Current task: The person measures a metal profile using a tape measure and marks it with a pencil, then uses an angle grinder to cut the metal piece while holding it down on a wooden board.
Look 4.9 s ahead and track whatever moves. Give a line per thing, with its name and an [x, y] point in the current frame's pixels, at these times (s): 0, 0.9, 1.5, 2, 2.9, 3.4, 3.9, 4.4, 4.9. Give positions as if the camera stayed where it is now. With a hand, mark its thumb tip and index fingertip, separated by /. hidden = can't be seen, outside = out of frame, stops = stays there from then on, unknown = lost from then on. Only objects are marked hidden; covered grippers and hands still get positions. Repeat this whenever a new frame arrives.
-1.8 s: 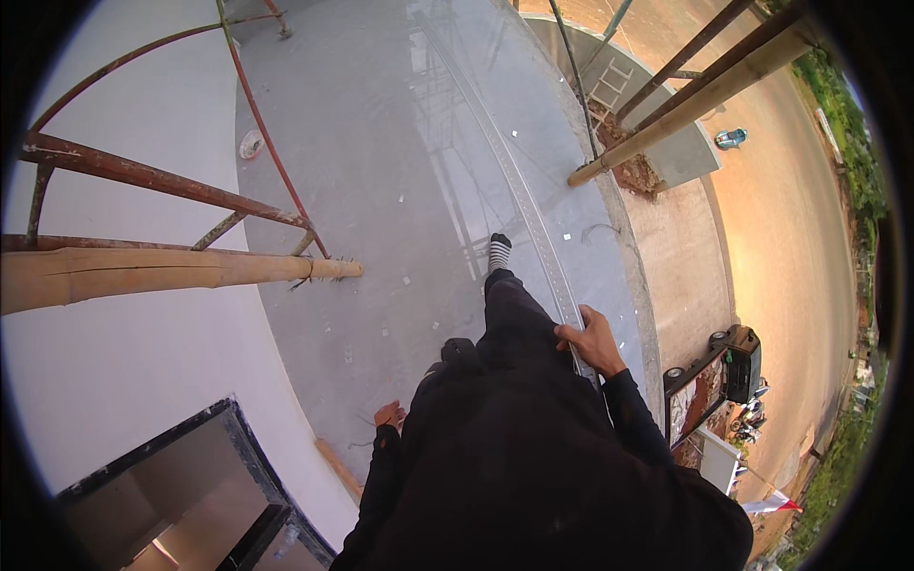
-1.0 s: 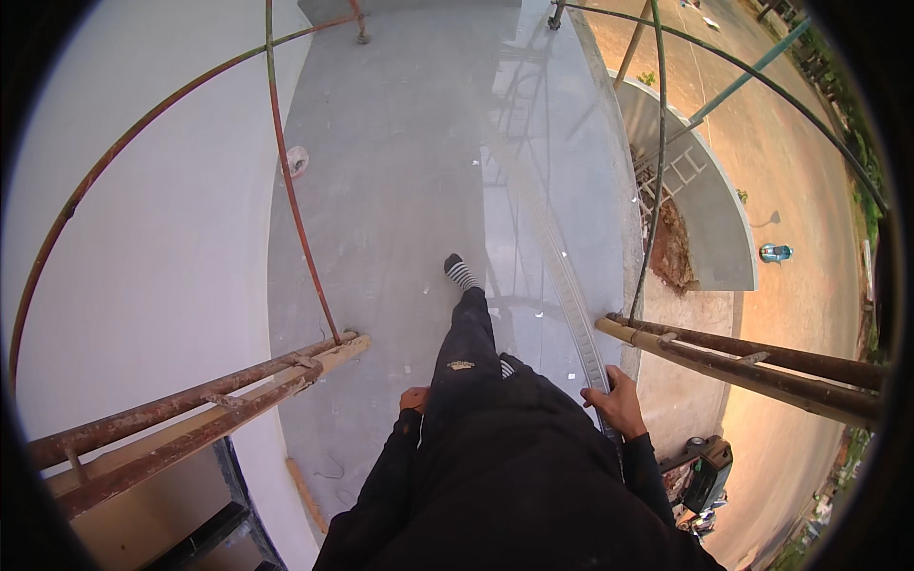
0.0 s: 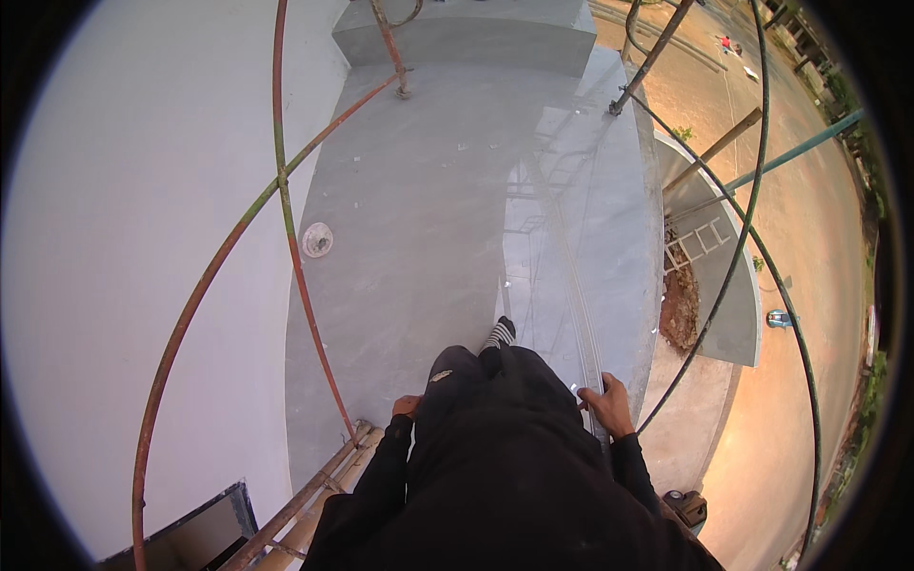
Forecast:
long silver metal profile: [576, 285] [573, 218] [546, 64] outside outside outside outside outside outside
left hand: [424, 396]/[419, 399] [414, 347]/[417, 353] [438, 264]/[436, 273] [411, 130]/[411, 139] [443, 78]/[446, 95] [494, 3]/[494, 20] outside outside outside
right hand: [587, 394]/[592, 393] [615, 350]/[621, 346] [599, 139]/[612, 137] outside outside [521, 11]/[529, 13] outside outside outside

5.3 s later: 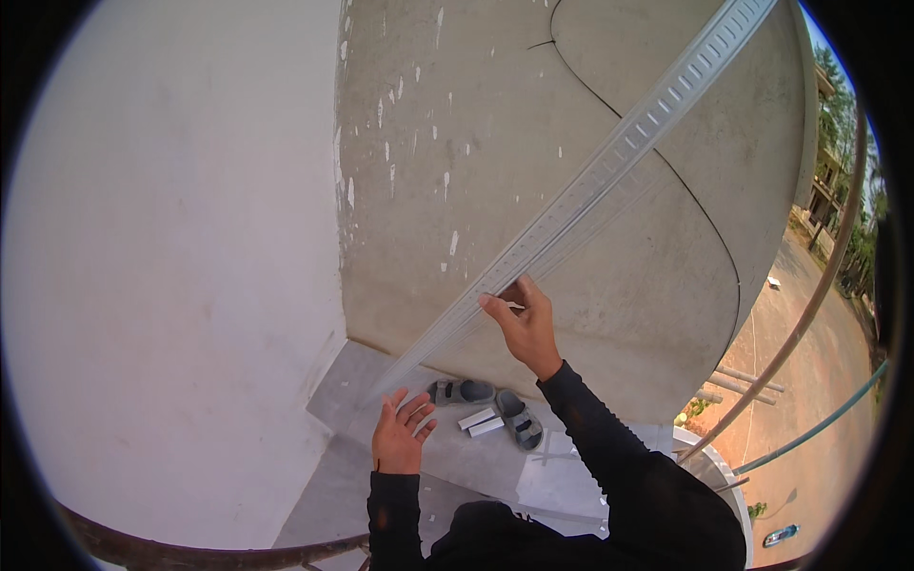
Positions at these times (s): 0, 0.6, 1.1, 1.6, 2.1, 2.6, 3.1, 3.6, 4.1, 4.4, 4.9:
long silver metal profile: [503, 276] [357, 140] [365, 154] [368, 144] [369, 139] [355, 135] [339, 151] [338, 193] [324, 308] stops
left hand: [379, 400]/[406, 392] [388, 533]/[389, 526] [400, 570]/[401, 569] [356, 524]/[356, 523] [346, 507]/[346, 507] [341, 508]/[343, 508] outside outside outside outside outside
right hand: [487, 301]/[493, 287] [363, 132]/[372, 124] [371, 150]/[383, 141] [356, 158]/[365, 157] [357, 153]/[366, 150] [346, 148]/[354, 151] [340, 160]/[349, 151] [342, 187]/[361, 163] [319, 369]/[319, 358] [376, 542]/[369, 542] outside/[386, 567]

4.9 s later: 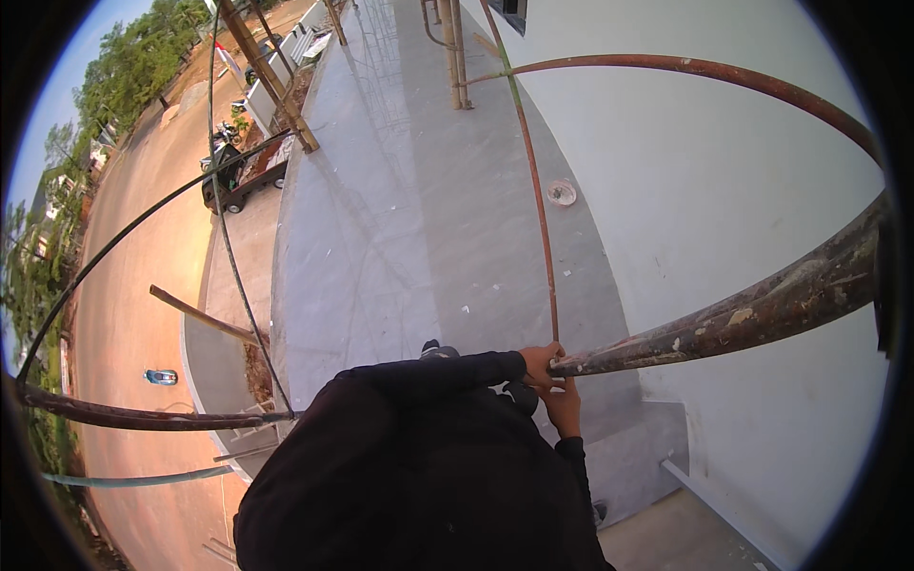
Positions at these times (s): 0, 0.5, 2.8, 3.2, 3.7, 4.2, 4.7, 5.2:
left hand: [550, 390]/[561, 355] [515, 325]/[515, 318] unknown
right hand: [537, 388]/[559, 372] [555, 394]/[570, 392] [391, 53]/[394, 57] [399, 31]/[402, 34] [421, 41]/[422, 43] [422, 9]/[424, 12] [409, 7]/[410, 10] [408, 1]/[410, 3]

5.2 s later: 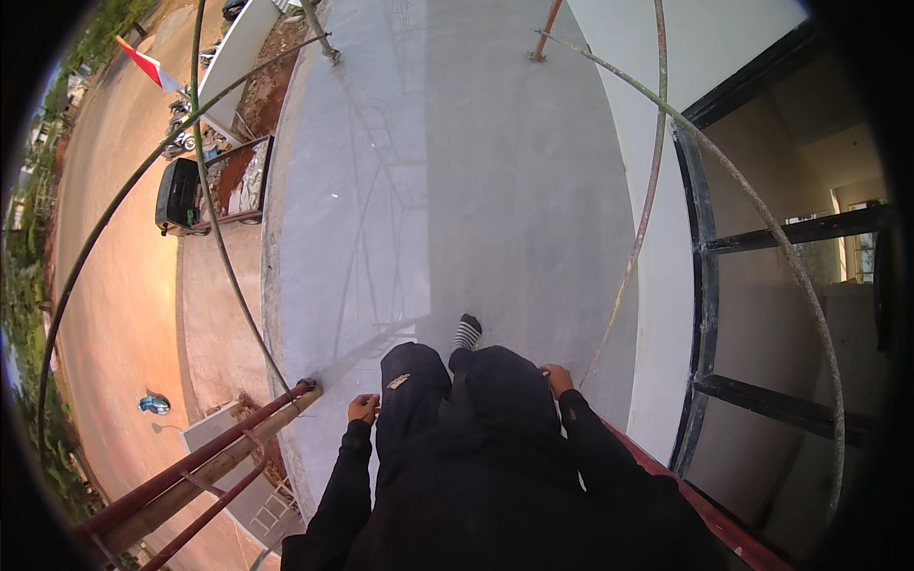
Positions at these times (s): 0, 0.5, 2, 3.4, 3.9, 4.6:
left hand: [377, 393]/[376, 396] [372, 223]/[370, 234] outside outside outside outside
right hand: [538, 378]/[540, 375] [547, 170]/[547, 176] [520, 5]/[522, 6] outside outside outside

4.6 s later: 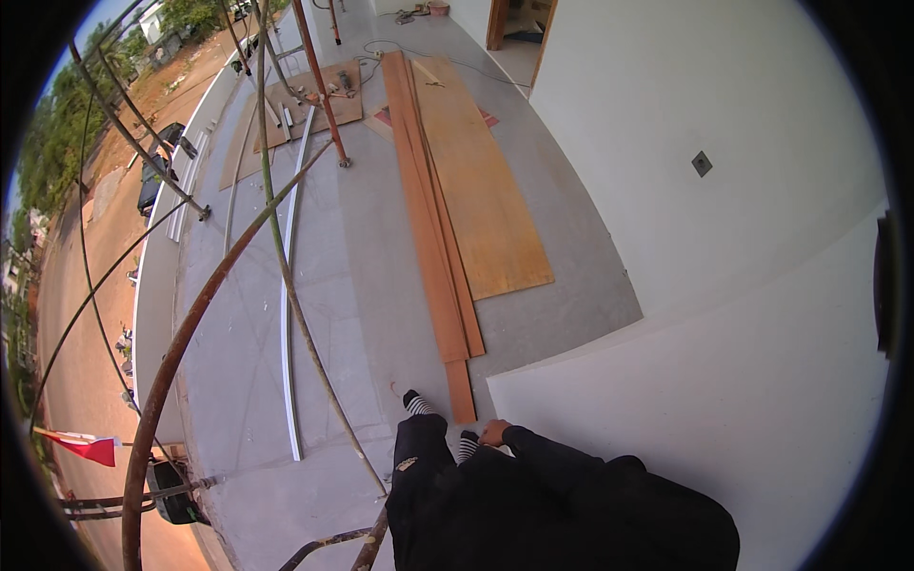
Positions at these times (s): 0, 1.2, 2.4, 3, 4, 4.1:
left hand: [384, 492]/[382, 495] [377, 187]/[375, 200] [414, 70]/[411, 77] [409, 53]/[407, 59] [423, 23]/[420, 28] [423, 23]/[420, 29]
right hand: [475, 443]/[485, 441] [505, 161]/[505, 166] [492, 68]/[493, 72] [473, 57]/[476, 63] [488, 36]/[488, 40] [487, 36]/[487, 40]

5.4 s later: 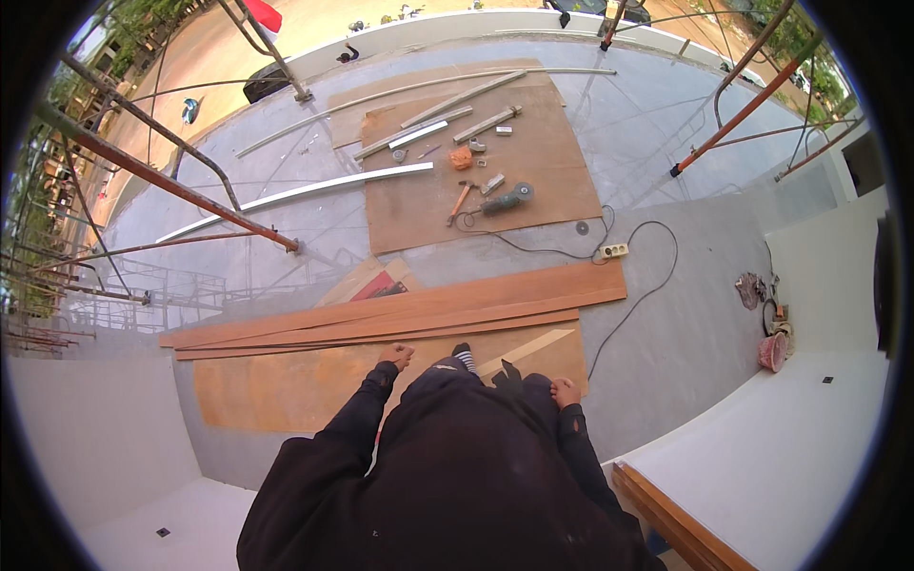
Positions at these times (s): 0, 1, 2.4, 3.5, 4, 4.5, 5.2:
left hand: [413, 349]/[410, 356] [342, 262]/[345, 270] [326, 150]/[314, 159] [405, 148]/[401, 147] [410, 151]/[408, 142] [419, 141]/[414, 139] [422, 134]/[422, 137]
right hand: [557, 378]/[554, 379] [492, 197]/[492, 202] [395, 142]/[405, 151] [436, 149]/[439, 153] [455, 132]/[457, 134] [470, 151]/[480, 146] [467, 148]/[476, 142]

